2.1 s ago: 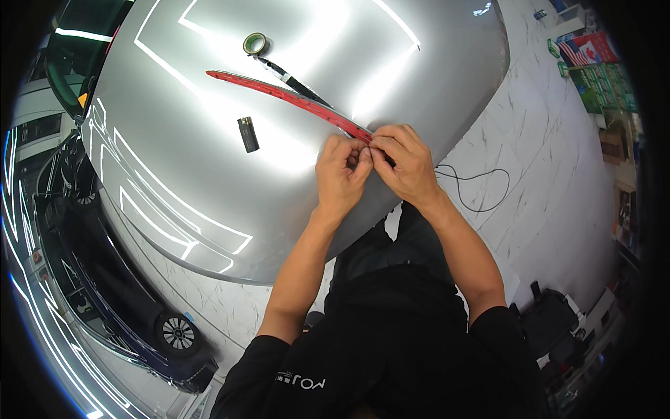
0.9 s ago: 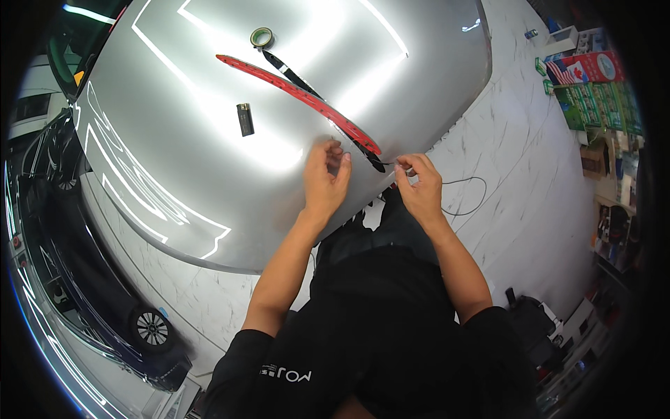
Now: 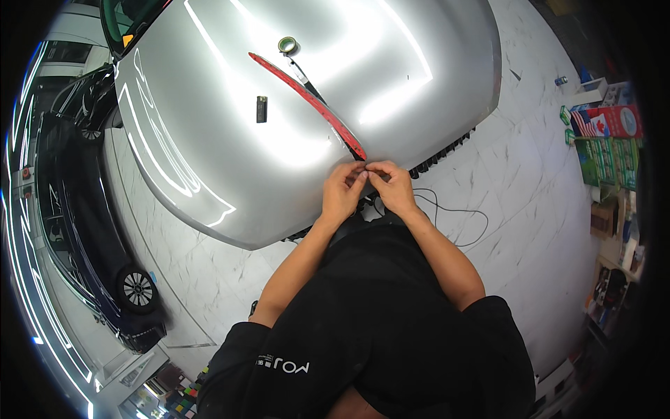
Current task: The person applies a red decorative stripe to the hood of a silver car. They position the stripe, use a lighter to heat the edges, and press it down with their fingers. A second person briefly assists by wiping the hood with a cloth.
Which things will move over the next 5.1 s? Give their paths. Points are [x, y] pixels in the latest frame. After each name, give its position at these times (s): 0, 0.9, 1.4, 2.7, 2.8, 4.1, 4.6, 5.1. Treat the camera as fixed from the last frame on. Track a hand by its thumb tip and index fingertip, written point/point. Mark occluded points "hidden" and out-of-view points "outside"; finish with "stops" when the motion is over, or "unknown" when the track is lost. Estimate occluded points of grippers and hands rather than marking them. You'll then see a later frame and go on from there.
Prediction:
left hand: [364, 173]/[362, 165] [357, 174]/[355, 165] [358, 173]/[357, 165] [356, 172]/[355, 165] [355, 171]/[353, 163] [356, 168]/[352, 155] stops
right hand: [369, 174]/[367, 167] [366, 172]/[366, 164] [367, 176]/[364, 164] [367, 172]/[366, 165] [366, 172]/[366, 165] [363, 168]/[364, 161] [361, 165]/[370, 156] [360, 165]/[370, 153]

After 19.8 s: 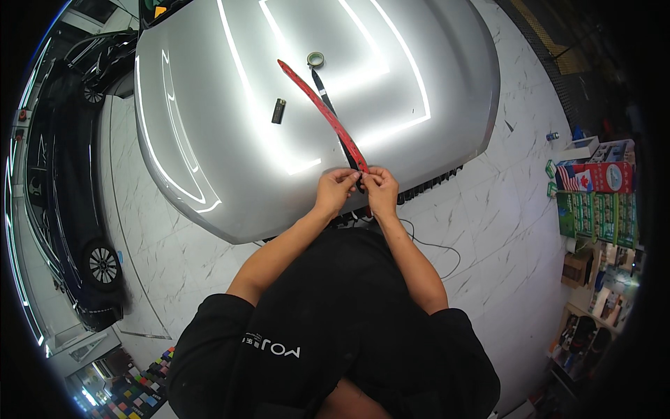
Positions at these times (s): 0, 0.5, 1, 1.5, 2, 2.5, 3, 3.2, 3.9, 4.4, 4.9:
left hand: [357, 173]/[358, 174] [360, 173]/[357, 170] [363, 170]/[364, 171] [364, 171]/[365, 173] [363, 172]/[360, 177] [357, 173]/[355, 180] [359, 172]/[355, 177] [359, 172]/[354, 176] [365, 174]/[358, 176] [359, 177]/[353, 178] [318, 204]/[316, 202]
right hand: [363, 172]/[366, 170] [364, 172]/[365, 170] [368, 171]/[366, 170] [369, 176]/[367, 174] [366, 183]/[365, 178] [367, 176]/[369, 172] [365, 164]/[365, 161] [365, 163]/[366, 161] [374, 169]/[379, 161] [383, 131]/[384, 123] [337, 66]/[333, 54]

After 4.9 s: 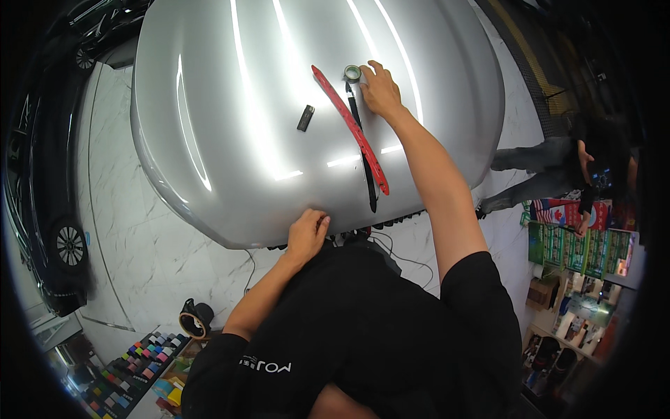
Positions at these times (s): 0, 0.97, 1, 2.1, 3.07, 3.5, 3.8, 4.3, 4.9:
roll of black tape with green core: [353, 73] [427, 140] [434, 159] [385, 219] [397, 231] [383, 243] [379, 245] [375, 255] [404, 257]
left hand: [328, 218]/[324, 215] [373, 203]/[372, 194] [374, 204]/[373, 196] [369, 201]/[364, 198] [379, 231]/[381, 224] [367, 231]/[365, 233] [361, 235]/[361, 239] [354, 253]/[355, 245] [375, 268]/[379, 265]
right hand: [365, 82]/[364, 69] [430, 146]/[425, 140] [433, 163]/[429, 159] [381, 219]/[376, 218] [383, 238]/[386, 230] [381, 244]/[382, 245] [375, 250]/[382, 250] [369, 260]/[376, 257] [395, 260]/[400, 253]

